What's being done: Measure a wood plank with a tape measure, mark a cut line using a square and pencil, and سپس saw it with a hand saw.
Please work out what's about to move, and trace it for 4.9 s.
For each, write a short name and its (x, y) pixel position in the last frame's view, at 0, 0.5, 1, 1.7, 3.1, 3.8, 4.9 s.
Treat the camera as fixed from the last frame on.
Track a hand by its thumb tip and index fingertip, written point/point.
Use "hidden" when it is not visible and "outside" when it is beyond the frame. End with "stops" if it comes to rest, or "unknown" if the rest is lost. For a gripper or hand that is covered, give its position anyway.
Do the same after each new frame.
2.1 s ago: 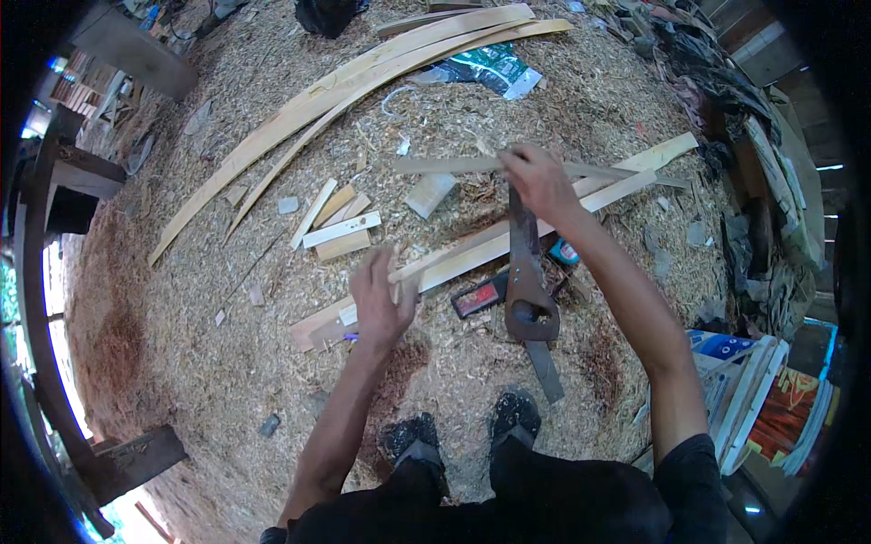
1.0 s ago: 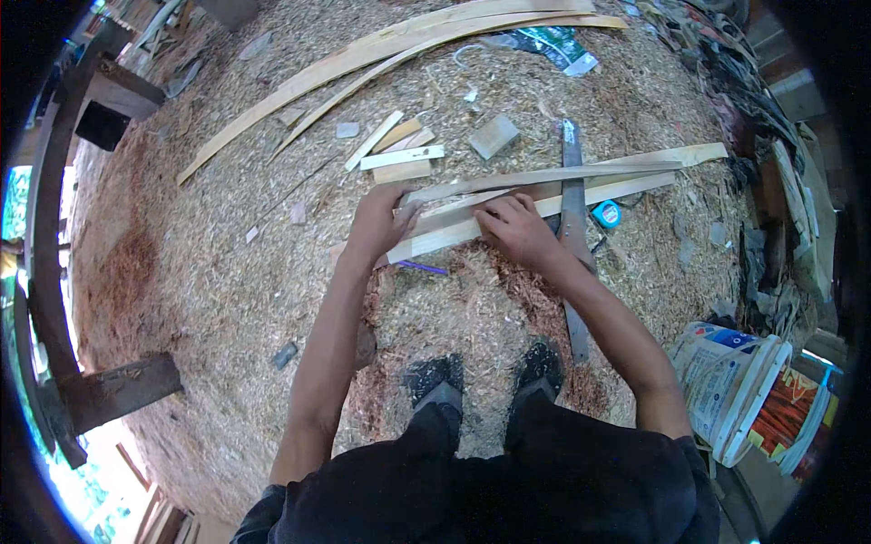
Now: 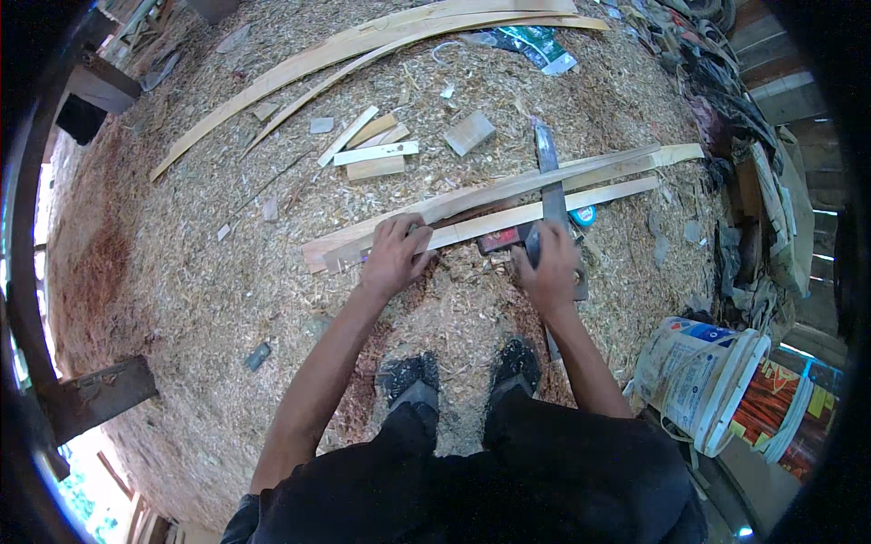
hand saw with wooden handle: (554, 207) (557, 208) (618, 245) (577, 177) (511, 208) (488, 227) (464, 243)
pale narrow wood plank: (525, 214) (528, 214) (533, 213) (517, 156) (520, 185) (508, 193) (504, 195)
left hand: (430, 254)/(431, 229) (434, 253)/(433, 228) (431, 248)/(428, 224) (425, 219)/(415, 197) (421, 228)/(417, 204) (445, 212)/(435, 205) (443, 214)/(429, 209)
right hand: (515, 254)/(533, 227) (545, 278)/(573, 251) (640, 285)/(645, 275) (599, 251)/(600, 234) (537, 273)/(541, 258) (502, 291)/(508, 267) (470, 318)/(485, 281)

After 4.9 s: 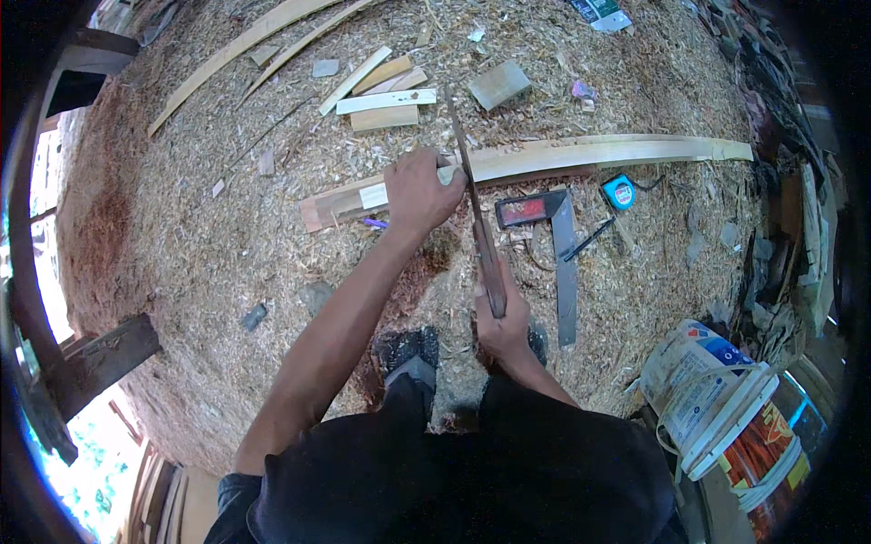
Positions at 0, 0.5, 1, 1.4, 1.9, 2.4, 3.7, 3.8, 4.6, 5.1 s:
hand saw with wooden handle: (478, 215) (482, 231) (486, 243) (490, 247) (490, 236) (481, 206) (480, 213) (488, 248) (492, 246) (495, 245)
right hand: (477, 296)/(499, 256) (477, 302)/(501, 261) (486, 316)/(506, 277) (496, 320)/(506, 286) (496, 310)/(502, 278) (485, 277)/(500, 240) (487, 295)/(503, 252) (495, 317)/(510, 275) (499, 313)/(508, 272) (499, 316)/(511, 279)

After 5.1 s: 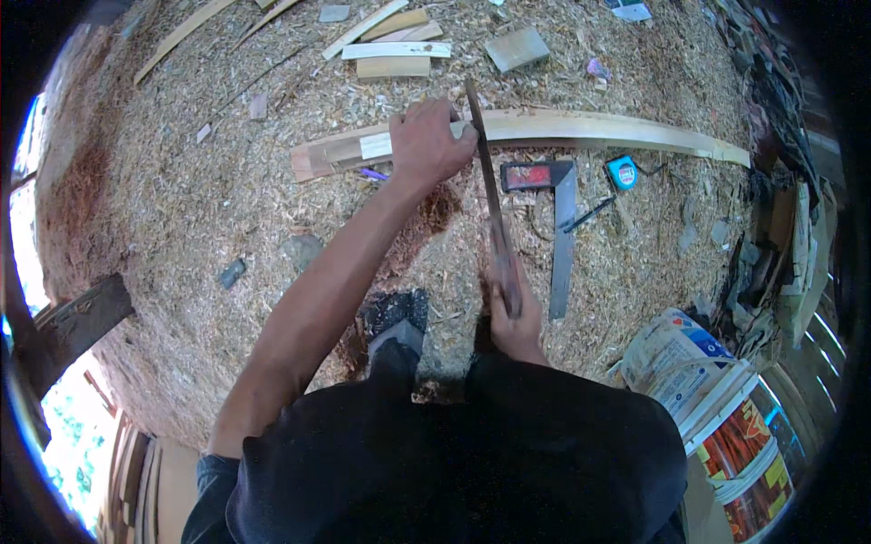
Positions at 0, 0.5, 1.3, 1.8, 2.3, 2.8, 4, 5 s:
hand saw with wooden handle: (494, 209) (486, 184) (491, 176) (483, 151) (486, 184) (493, 212) (493, 205) (480, 163)
right hand: (492, 283)/(507, 246) (486, 264)/(502, 220) (492, 255)/(505, 215) (490, 237)/(501, 194) (490, 264)/(503, 221) (492, 284)/(510, 243) (489, 274)/(495, 241) (491, 239)/(489, 215)

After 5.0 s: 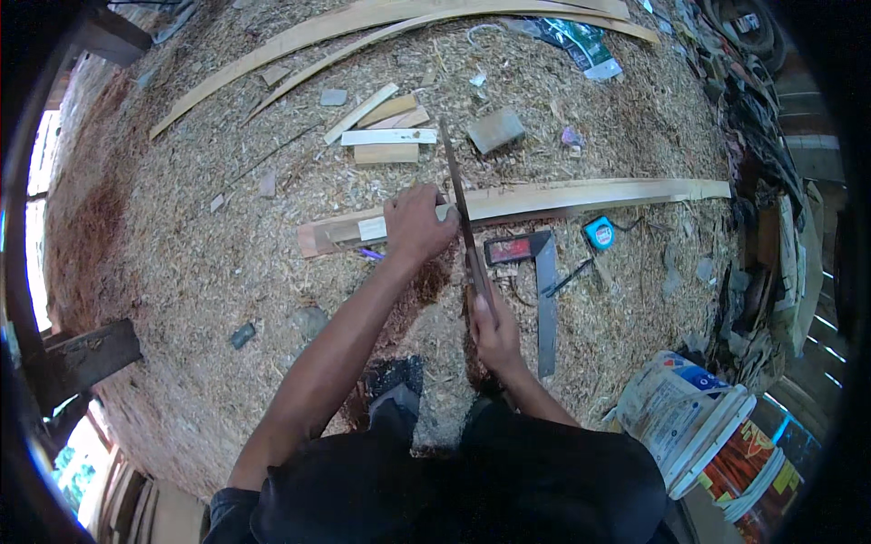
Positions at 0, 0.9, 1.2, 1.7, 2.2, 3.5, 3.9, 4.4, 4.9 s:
hand saw with wooden handle: (468, 238) (472, 274) (469, 240) (476, 277) (478, 261) (455, 262) (468, 230) (469, 258) (475, 271)
right hand: (480, 308)/(478, 285) (483, 336)/(482, 305) (476, 310)/(476, 286) (487, 342)/(483, 315) (486, 327)/(484, 303) (460, 314)/(472, 282) (476, 303)/(469, 285) (476, 330)/(473, 302) (484, 338)/(482, 307)

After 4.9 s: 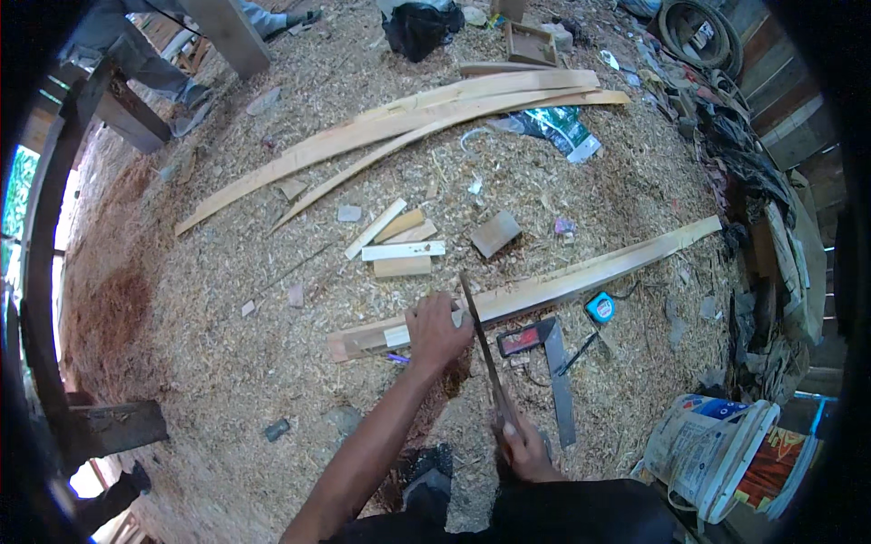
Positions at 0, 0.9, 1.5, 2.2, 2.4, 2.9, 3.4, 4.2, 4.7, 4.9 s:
hand saw with wooden handle: (489, 362) (480, 331) (486, 345) (480, 326) (495, 371) (485, 345) (477, 323) (481, 331) (484, 337) (486, 352)
right hand: (503, 419)/(499, 393) (495, 397)/(493, 377) (500, 407)/(495, 387) (494, 393)/(491, 377) (510, 429)/(507, 401) (500, 402)/(497, 376) (494, 389)/(490, 370) (497, 397)/(492, 378) (501, 403)/(496, 380) (501, 409)/(495, 389)

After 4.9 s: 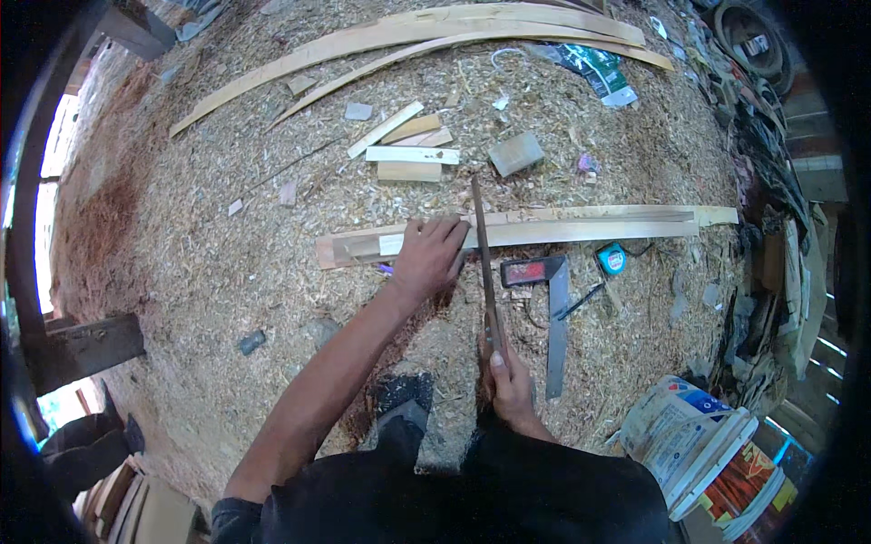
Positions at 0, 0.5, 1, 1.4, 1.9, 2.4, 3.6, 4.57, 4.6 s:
hand saw with wooden handle: (489, 279) (492, 274) (494, 261) (490, 263) (486, 244) (489, 257) (490, 289) stops
right hand: (496, 344)/(491, 321) (505, 344)/(496, 322) (500, 336)/(496, 311) (500, 331)/(494, 307) (499, 325)/(493, 301) (496, 335)/(492, 312) (496, 364)/(495, 337) (498, 360)/(496, 335) (501, 356)/(499, 331)

